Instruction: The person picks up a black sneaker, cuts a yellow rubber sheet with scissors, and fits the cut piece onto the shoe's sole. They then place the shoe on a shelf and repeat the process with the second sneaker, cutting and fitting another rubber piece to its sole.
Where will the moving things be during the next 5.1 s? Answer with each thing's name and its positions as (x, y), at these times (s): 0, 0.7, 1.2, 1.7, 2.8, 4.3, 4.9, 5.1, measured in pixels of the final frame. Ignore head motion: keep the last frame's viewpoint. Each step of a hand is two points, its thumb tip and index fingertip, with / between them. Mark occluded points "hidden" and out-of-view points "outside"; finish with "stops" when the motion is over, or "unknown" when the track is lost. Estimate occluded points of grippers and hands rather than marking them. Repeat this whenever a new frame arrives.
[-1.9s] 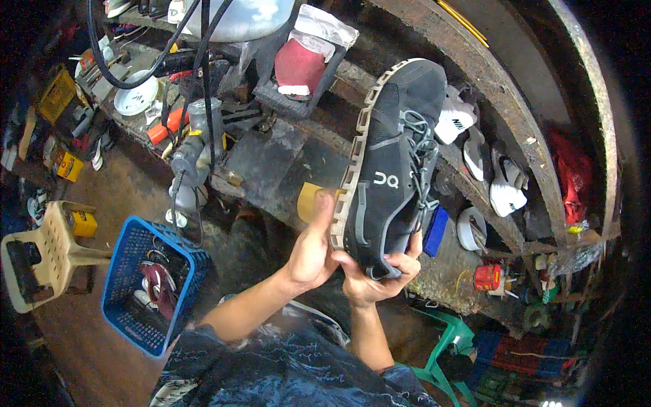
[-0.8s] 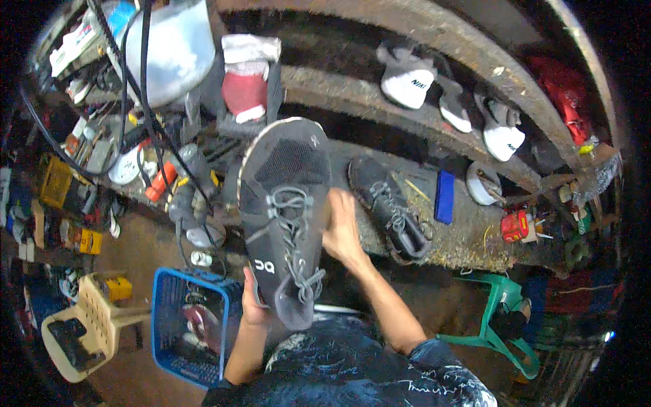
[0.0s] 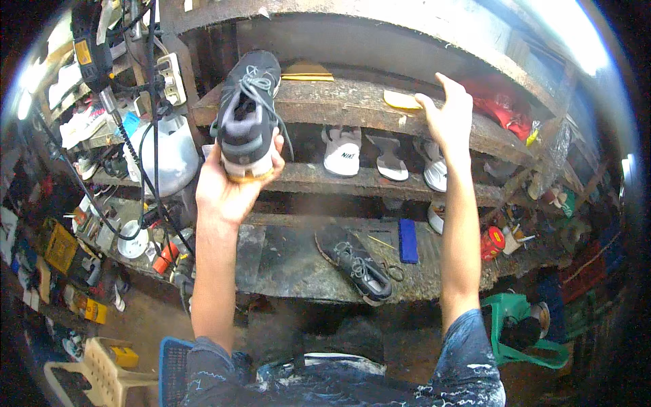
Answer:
black sneaker with grey laces: (249, 114) (242, 85) (259, 68) stops
black sneaker with grey laces: (353, 264) (351, 261) (455, 147) (399, 68) (389, 77) (390, 75) (437, 140) (402, 223)
small yellow rubber heel piece: (244, 178) (225, 115) (242, 101) (248, 91) (243, 99) stops
large yellow rubber forefoot sole piece: (306, 73) (306, 73) (306, 73) (306, 73) (300, 77) (320, 64) (300, 223) (294, 245)
left hand: (224, 137)/(261, 122) (206, 95)/(241, 93) (225, 92)/(239, 89) (242, 86)/(234, 93) (321, 79)/(310, 68) (309, 40)/(308, 42) (244, 209)/(289, 177) (246, 240)/(291, 213)
right hand: (423, 98)/(436, 78) (368, 297)/(372, 270) (469, 198)/(484, 191) (390, 71)/(414, 71) (378, 90)/(414, 72) (379, 89)/(414, 72) (424, 211)/(474, 192) (400, 301)/(425, 270)

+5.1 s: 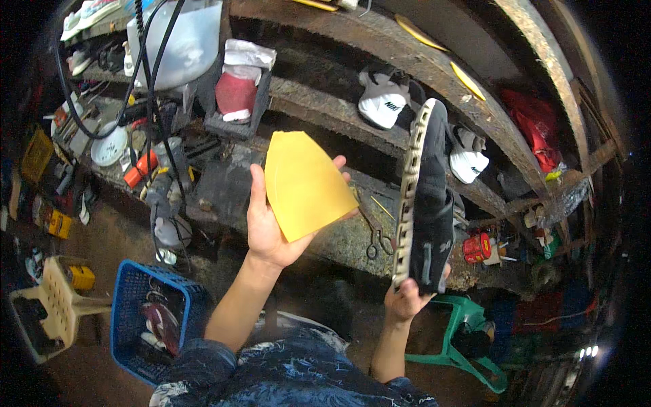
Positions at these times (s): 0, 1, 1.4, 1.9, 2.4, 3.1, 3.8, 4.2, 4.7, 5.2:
black sneaker with grey laces: (425, 198) (330, 231) (316, 225) (312, 224) (339, 258) (338, 272) (334, 273) (335, 273) (335, 266) (333, 266)
large yellow rubber forefoot sole piece: (304, 185) (277, 166) (266, 154) (266, 151) (337, 204) (343, 216) (342, 217) (340, 218) (342, 211) (341, 209)
left hand: (252, 165)/(315, 147) (252, 166)/(308, 148) (286, 191)/(300, 164) (279, 184)/(303, 164) (302, 195)/(321, 183) (320, 253)/(336, 234) (312, 259)/(329, 238) (311, 257)/(325, 237) (310, 241)/(325, 224) (309, 244)/(324, 226)
right hand: (406, 282)/(434, 256) (322, 314)/(364, 294) (317, 307)/(354, 290) (319, 320)/(350, 282) (353, 240)/(333, 215) (372, 252)/(328, 232) (375, 253)/(328, 230) (370, 252)/(315, 236) (369, 261)/(309, 244) (378, 266)/(303, 250)

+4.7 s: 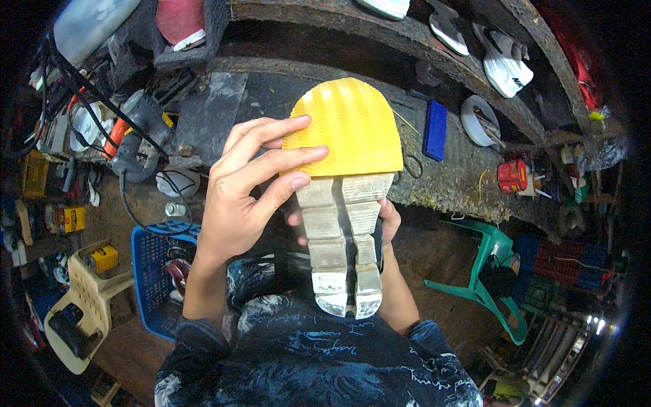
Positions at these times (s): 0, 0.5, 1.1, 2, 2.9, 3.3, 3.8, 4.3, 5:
black sneaker with grey laces: (344, 203) (340, 204) (339, 206) (332, 210) (335, 207) (324, 207) (322, 210) stops
large yellow rubber forefoot sole piece: (344, 129) (341, 127) (341, 132) (334, 136) (339, 132) (326, 135) (325, 140) (325, 140) (311, 135)
left hand: (300, 177)/(318, 151) (300, 181)/(317, 154) (300, 189)/(312, 164) (297, 192)/(302, 180) (296, 183)/(306, 172) (287, 169)/(289, 153) (287, 175)/(282, 140) (285, 172)/(279, 136) (275, 170)/(285, 150)
right hand: (388, 196)/(309, 175) (400, 205)/(302, 183) (386, 204)/(304, 180) (376, 203)/(309, 177) (380, 194)/(307, 179) (355, 218)/(312, 169) (361, 209)/(311, 177) (360, 206)/(309, 177) (336, 216)/(309, 170)

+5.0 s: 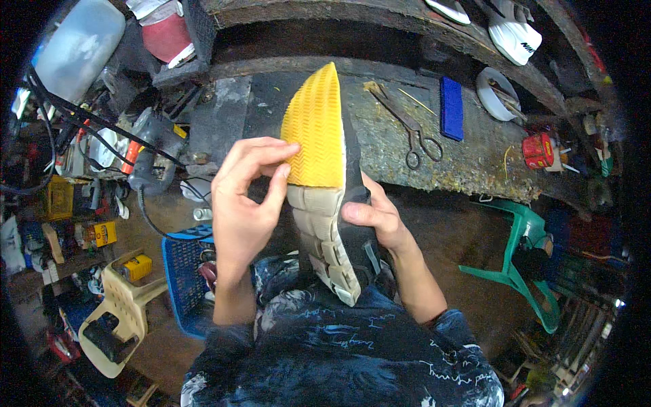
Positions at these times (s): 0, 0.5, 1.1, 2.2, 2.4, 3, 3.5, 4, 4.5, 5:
black sneaker with grey laces: (331, 203) (316, 193) (314, 212) (315, 223) (315, 225) (323, 220) (323, 227) (319, 233) (315, 238) (317, 241)
large yellow rubber forefoot sole piece: (314, 130) (288, 111) (293, 103) (303, 118) (296, 120) (309, 128) (306, 131) (303, 144) (298, 151) (298, 153)
left hand: (283, 169)/(289, 148) (299, 195)/(290, 152) (282, 184)/(312, 162) (226, 192)/(274, 154) (221, 192)/(256, 150) (282, 179)/(284, 131) (292, 182)/(286, 127) (285, 179)/(290, 132) (276, 185)/(283, 141) (276, 183)/(283, 143)
right hand: (346, 211)/(320, 165) (309, 228)/(325, 161) (329, 195)/(329, 155) (347, 182)/(355, 161) (344, 182)/(351, 163) (339, 186)/(345, 162) (340, 189)/(347, 167) (338, 188)/(344, 167) (334, 189)/(341, 170) (333, 188)/(340, 171)

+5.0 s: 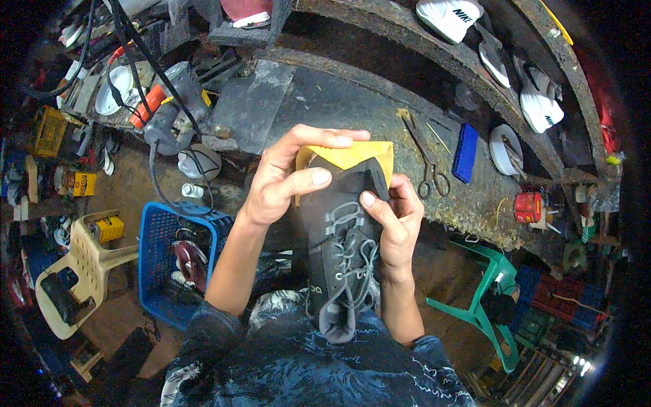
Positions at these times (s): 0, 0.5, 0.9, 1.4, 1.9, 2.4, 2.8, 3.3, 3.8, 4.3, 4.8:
black sneaker with grey laces: (343, 244) (345, 235) (354, 231) (355, 229) (353, 227) (317, 221) (328, 224) (328, 227) (345, 226) stops
large yellow rubber forefoot sole piece: (346, 156) (355, 130) (352, 128) (358, 123) (353, 121) (326, 116) (339, 121) (343, 126) (356, 130) (350, 132) (355, 136)
left hand: (325, 178)/(344, 142) (317, 161)/(341, 122) (302, 125)/(345, 118) (324, 154)/(350, 146) (317, 149)/(344, 140) (288, 162)/(294, 127) (291, 155)/(293, 124) (303, 163)/(302, 129) (341, 175)/(333, 130) (333, 174)/(332, 129) (325, 173)/(326, 124)
right hand: (363, 198)/(373, 184) (370, 193)/(376, 183) (371, 187)/(371, 176) (375, 186)/(378, 174) (371, 186)/(376, 175) (350, 222)/(365, 163) (373, 221)/(369, 174) (366, 217)/(355, 202) (371, 218)/(364, 204) (372, 218)/(364, 204) (448, 141)/(450, 137)

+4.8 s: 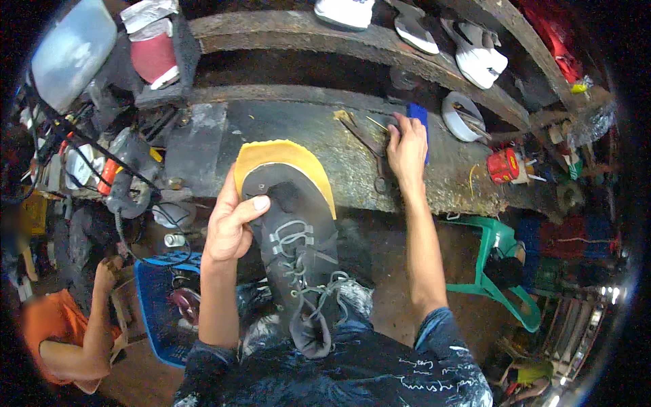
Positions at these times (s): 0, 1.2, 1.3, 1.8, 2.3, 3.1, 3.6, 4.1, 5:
black sneaker with grey laces: (295, 249) (287, 251) (287, 251) (286, 251) (306, 243) (371, 275) (379, 287) (374, 286) (380, 276)
large yellow rubber forefoot sole piece: (285, 157) (273, 157) (272, 156) (271, 153) (288, 143) (394, 203) (396, 195) (396, 194) (400, 188)
thin yellow marking stick: (378, 124) (302, 182) (300, 180) (300, 176) (342, 181) hidden hidden hidden hidden
left hand: (263, 202)/(257, 153) (262, 201)/(250, 153) (261, 203)/(252, 153) (260, 202)/(254, 152) (287, 187)/(283, 149) (324, 183)/(352, 160) (356, 250)/(373, 225) (353, 254)/(385, 226) (355, 251)/(388, 226)
right hand: (395, 128)/(397, 124) (326, 214)/(319, 202) (320, 215)/(313, 198) (318, 216)/(311, 196) (315, 196)/(318, 178) (373, 192)/(366, 197) (376, 186)/(365, 195) (380, 183)/(347, 170) (380, 177)/(353, 173)

